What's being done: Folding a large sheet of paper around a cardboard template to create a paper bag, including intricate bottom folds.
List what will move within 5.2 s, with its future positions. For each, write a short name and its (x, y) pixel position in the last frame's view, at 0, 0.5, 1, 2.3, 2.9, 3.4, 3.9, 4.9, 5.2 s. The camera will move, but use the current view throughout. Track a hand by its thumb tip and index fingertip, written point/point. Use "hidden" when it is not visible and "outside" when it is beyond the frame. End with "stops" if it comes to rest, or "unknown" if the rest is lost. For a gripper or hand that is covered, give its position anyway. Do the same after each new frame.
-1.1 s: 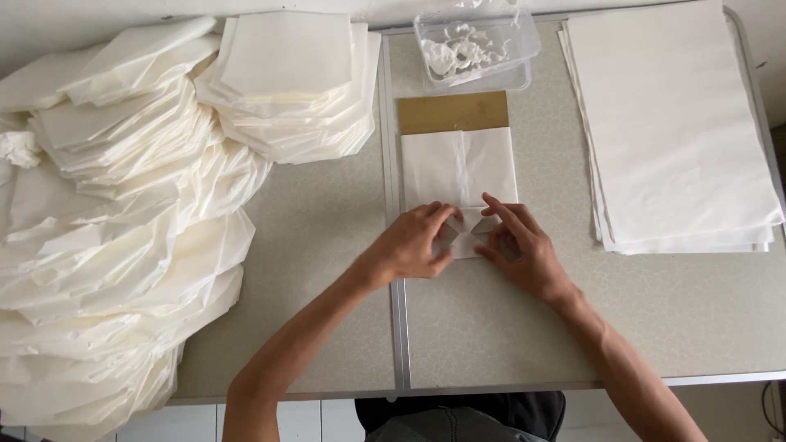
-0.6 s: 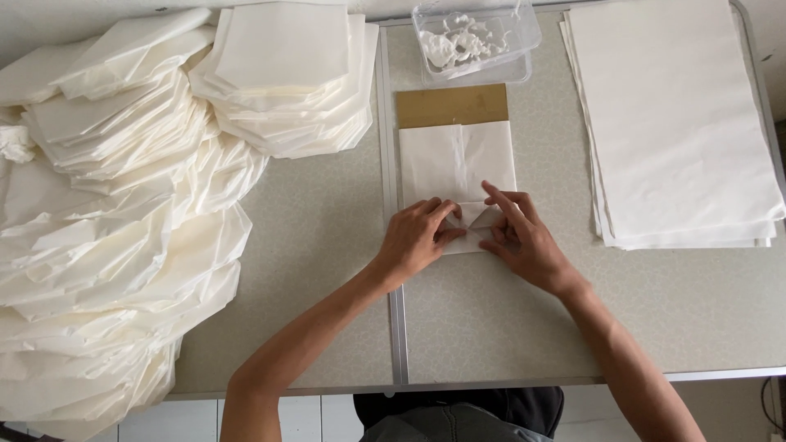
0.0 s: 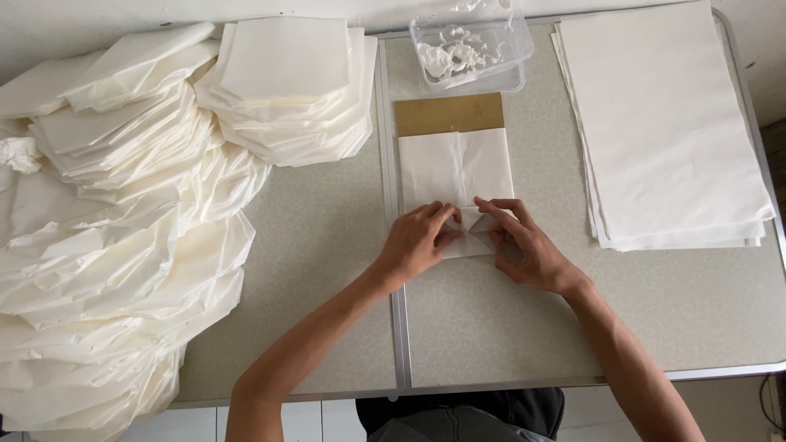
left hand: (457, 230)/(457, 220) (456, 232)/(465, 231) (463, 239)/(466, 217) (467, 257)/(455, 239) (461, 269)/(454, 253) (464, 273)/(456, 234) (462, 272)/(456, 230) (460, 241)/(454, 227) (454, 249)/(456, 226)
right hand: (495, 255)/(477, 204) (479, 248)/(476, 208) (474, 241)/(488, 193) (483, 243)/(479, 225) (490, 244)/(480, 261) (486, 255)/(458, 244) (480, 263)/(453, 260) (470, 236)/(477, 200) (482, 249)/(476, 206)

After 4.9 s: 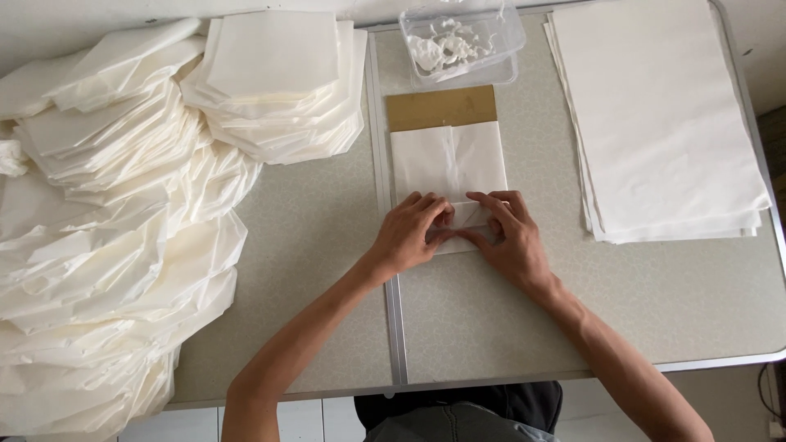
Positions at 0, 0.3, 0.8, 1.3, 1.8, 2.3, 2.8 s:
left hand: (454, 237)/(447, 223) (447, 245)/(449, 222) (459, 239)/(456, 205) stops
right hand: (463, 232)/(470, 196) (475, 244)/(469, 202) (466, 234)/(468, 194) (471, 232)/(474, 189) (486, 247)/(470, 193) (462, 235)/(459, 187) (469, 234)/(457, 189)

